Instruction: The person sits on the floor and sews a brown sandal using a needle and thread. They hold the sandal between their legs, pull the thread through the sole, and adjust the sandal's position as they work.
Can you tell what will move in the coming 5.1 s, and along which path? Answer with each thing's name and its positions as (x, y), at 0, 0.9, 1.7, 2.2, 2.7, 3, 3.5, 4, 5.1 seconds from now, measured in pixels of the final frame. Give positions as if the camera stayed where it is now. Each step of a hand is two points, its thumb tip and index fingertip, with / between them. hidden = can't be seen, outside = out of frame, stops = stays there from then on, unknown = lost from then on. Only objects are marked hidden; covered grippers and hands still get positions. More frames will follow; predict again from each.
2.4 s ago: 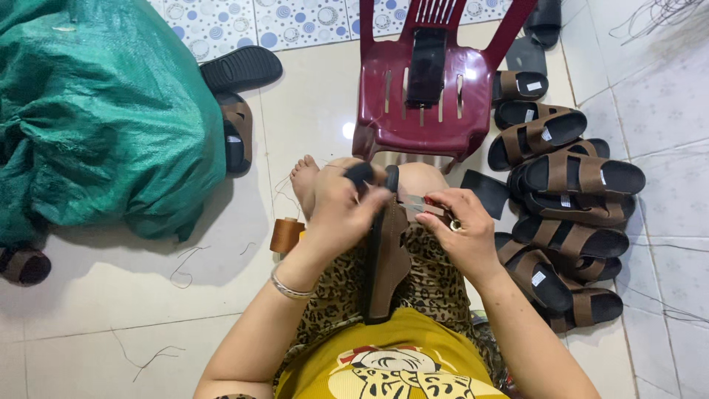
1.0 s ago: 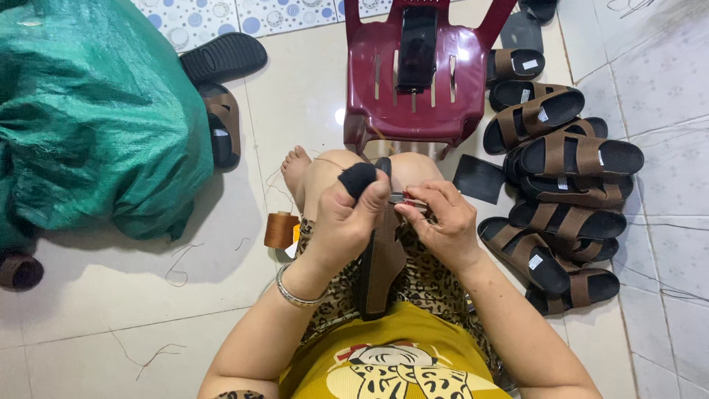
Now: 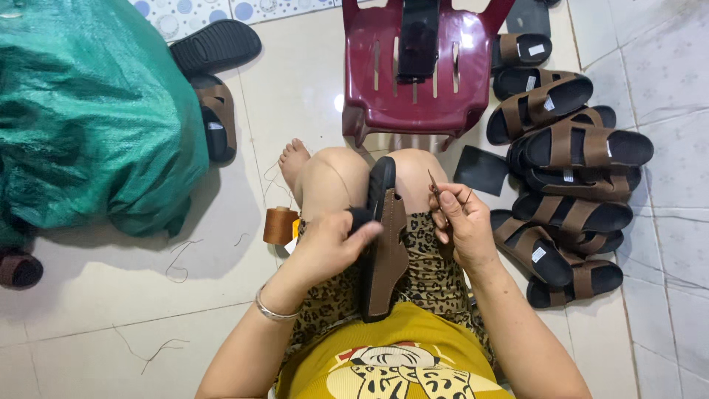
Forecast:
brown sandal with black sole: (383, 242) (383, 237) (385, 237) (391, 247) (333, 191) (352, 226) (366, 229) (378, 240) (629, 168)
red thread snips and awl: (436, 193) (438, 196) (416, 187) (473, 209) (465, 219) (444, 195) (399, 220) (408, 237) outside
left hand: (371, 228)/(360, 237) (352, 191)/(357, 191) (280, 181)/(292, 183) (432, 165)/(408, 176) (267, 254)/(255, 218) (275, 271)/(268, 257) (327, 299)/(309, 305) (346, 312)/(338, 295) (339, 289)/(344, 291)
right hand: (446, 191)/(436, 188) (449, 191)/(435, 189) (426, 184)/(420, 172) (485, 207)/(461, 200) (459, 228)/(449, 207) (430, 210)/(433, 187) (389, 228)/(397, 182) (393, 247)/(404, 208) (708, 214)/outside

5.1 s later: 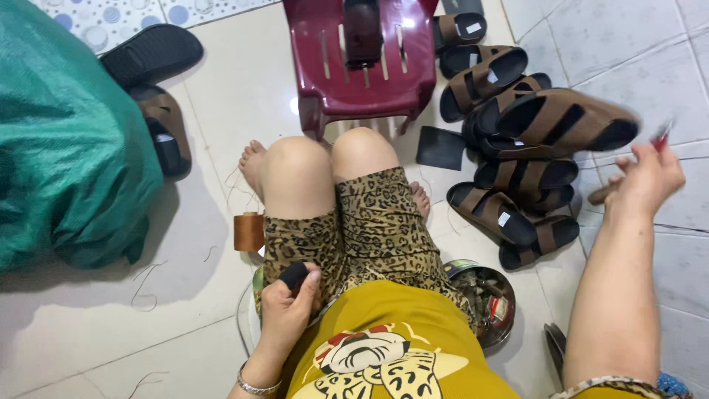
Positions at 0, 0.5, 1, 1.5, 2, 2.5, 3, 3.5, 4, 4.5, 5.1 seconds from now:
brown sandal with black sole: (491, 214) (491, 214) (474, 207) (448, 158) (323, 244) (310, 249) (326, 255) (360, 246) (591, 116) (575, 119) (575, 119)
red thread snips and awl: (658, 142) (529, 231) (483, 214) (486, 168) (378, 296) (401, 236) (392, 237) (423, 218) (671, 152) (463, 172) (382, 115)
left hand: (316, 275)/(322, 277) (318, 264)/(322, 267) (321, 256)/(324, 261) (354, 259)/(356, 254) (276, 274)/(278, 252) (280, 299)/(265, 278) (318, 332)/(288, 293) (290, 343)/(294, 294) (292, 297)/(294, 276) (175, 271)/(188, 260) (329, 249)/(300, 217)
right hand: (635, 149)/(647, 137) (512, 228)/(514, 226) (475, 215)/(470, 216) (466, 180)/(458, 175) (386, 276)/(356, 273) (379, 253)/(369, 255) (353, 265)/(376, 264) (382, 239)/(408, 243) (662, 133)/(680, 139) (457, 171)/(454, 168) (383, 121)/(380, 112)

